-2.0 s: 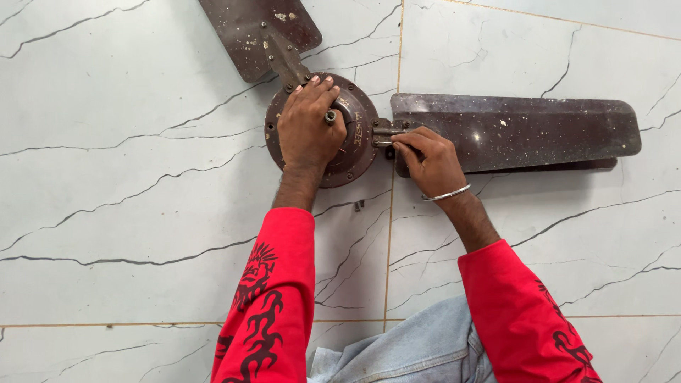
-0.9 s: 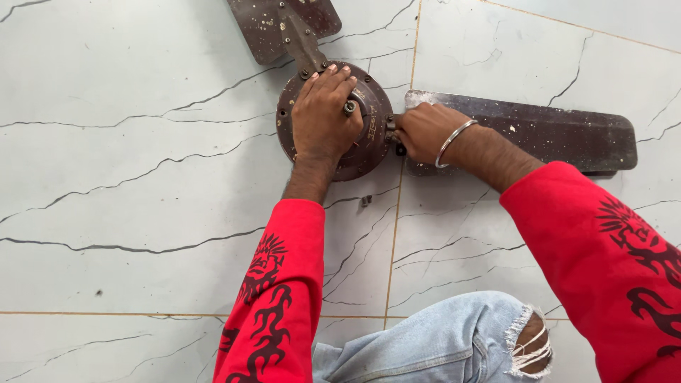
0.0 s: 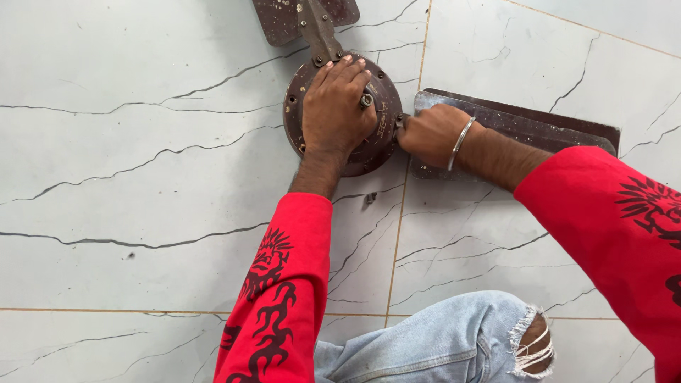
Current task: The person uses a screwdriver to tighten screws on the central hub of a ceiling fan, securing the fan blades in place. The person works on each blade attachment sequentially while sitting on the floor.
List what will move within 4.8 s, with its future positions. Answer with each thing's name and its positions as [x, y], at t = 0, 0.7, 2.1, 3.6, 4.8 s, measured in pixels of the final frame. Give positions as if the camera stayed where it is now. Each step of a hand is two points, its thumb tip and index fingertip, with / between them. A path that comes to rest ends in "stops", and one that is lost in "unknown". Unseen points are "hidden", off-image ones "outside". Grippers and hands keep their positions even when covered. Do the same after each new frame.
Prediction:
right hand: [415, 140]/[422, 136] [423, 130]/[419, 123] [426, 126]/[424, 117] [422, 127]/[415, 120] [417, 129]/[432, 132]

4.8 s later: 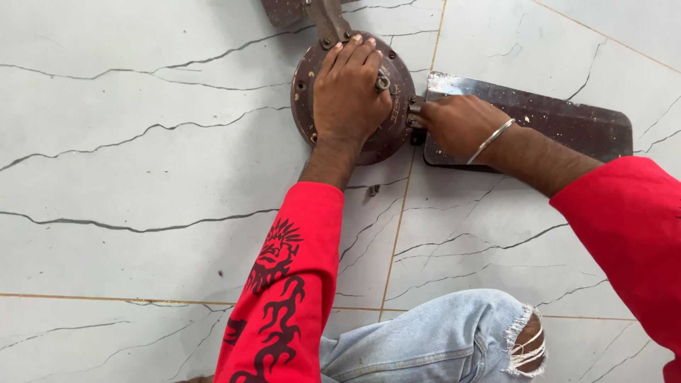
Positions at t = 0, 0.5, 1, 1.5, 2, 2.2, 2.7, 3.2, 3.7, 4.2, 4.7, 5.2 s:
right hand: [422, 123]/[436, 127] [427, 117]/[433, 119] [419, 112]/[419, 132] [420, 124]/[435, 124] [430, 117]/[433, 110] [434, 120]/[436, 112] [417, 113]/[422, 123] [421, 107]/[420, 125] [438, 116]/[440, 104] [439, 117]/[447, 116] [427, 107]/[426, 124] [431, 109]/[432, 125]

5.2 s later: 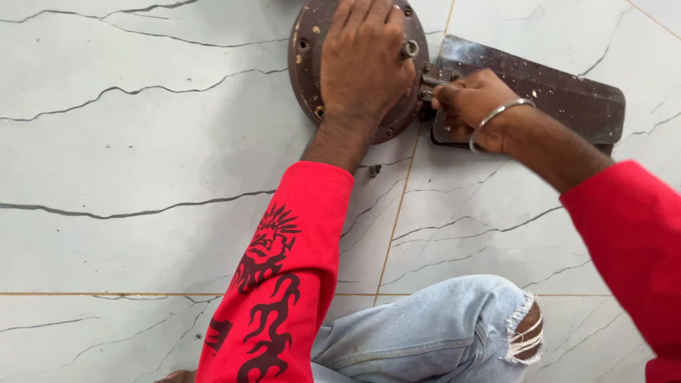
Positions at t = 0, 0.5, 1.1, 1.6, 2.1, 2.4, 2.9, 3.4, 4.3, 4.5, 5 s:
left hand: [390, 49]/[391, 27] [390, 42]/[390, 19] [389, 44]/[390, 16] [383, 41]/[385, 24] [388, 45]/[387, 16] [390, 45]/[388, 15] [394, 43]/[389, 18] [391, 46]/[390, 19] [394, 43]/[393, 16] stops
right hand: [441, 92]/[441, 111] [434, 97]/[436, 116] [435, 104]/[443, 111] [444, 102]/[454, 83] [436, 95]/[438, 123] [448, 99]/[459, 92] [442, 94]/[469, 115] [437, 90]/[437, 109] [436, 84]/[444, 102] [436, 95]/[444, 111] [448, 99]/[451, 91]

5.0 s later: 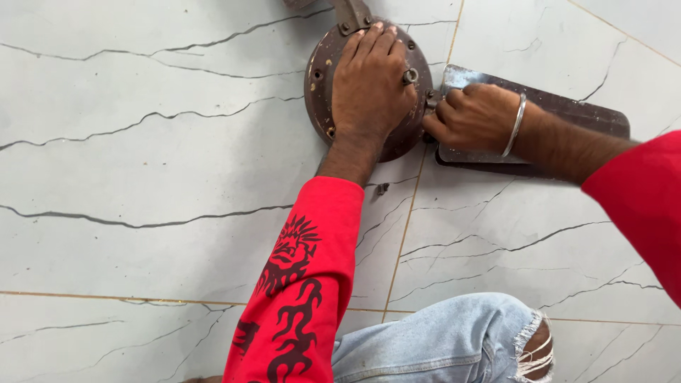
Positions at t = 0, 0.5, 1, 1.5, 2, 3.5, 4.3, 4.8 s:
right hand: [448, 120]/[450, 113] [434, 115]/[444, 131] [446, 122]/[432, 107] [444, 109]/[448, 114] [437, 117]/[448, 124] [444, 124]/[432, 107] [440, 116]/[447, 123] [439, 128]/[434, 114]

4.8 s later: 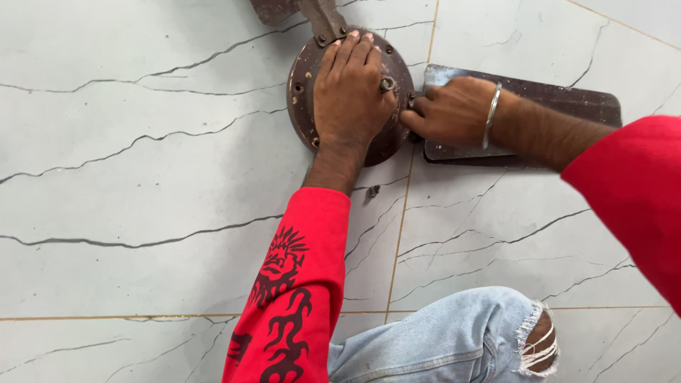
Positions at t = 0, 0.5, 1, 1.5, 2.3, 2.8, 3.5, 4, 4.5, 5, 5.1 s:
right hand: [429, 124]/[422, 111] [424, 115]/[430, 113] [419, 115]/[432, 132] [429, 115]/[422, 110] [423, 115]/[440, 132] [434, 119]/[438, 121] [424, 117]/[424, 120] [427, 125]/[426, 119] [420, 126]/[417, 114] [414, 126]/[419, 127] [416, 125]/[424, 123]

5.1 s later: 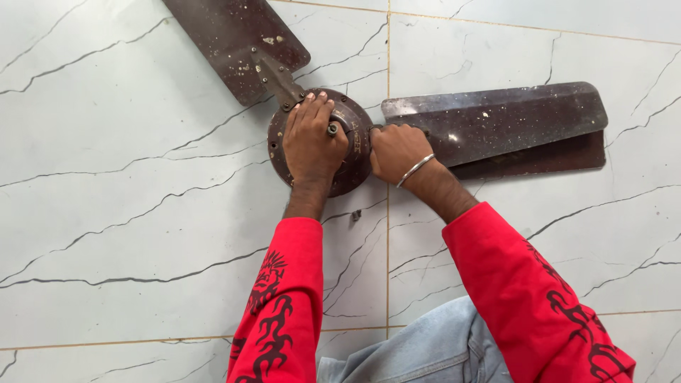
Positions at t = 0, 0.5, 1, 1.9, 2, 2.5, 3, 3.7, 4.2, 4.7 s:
small metal screwdriver tool: hidden [375, 143] [379, 138] [379, 143] [380, 141] [382, 144] hidden hidden [375, 129] [372, 143]
left hand: [328, 123]/[330, 101] [322, 123]/[325, 102] [322, 124]/[321, 103] [320, 125]/[320, 102] [318, 125]/[320, 102] [319, 125]/[319, 102] [318, 123]/[319, 100] [317, 126]/[316, 101] stops
right hand: [377, 152]/[386, 148] [378, 146]/[385, 149] [388, 143]/[384, 137] [383, 142]/[382, 137] [385, 140]/[384, 135] [380, 142]/[383, 142] [372, 140]/[378, 136] [375, 149]/[374, 143] [378, 130]/[379, 129] [377, 143]/[375, 143]

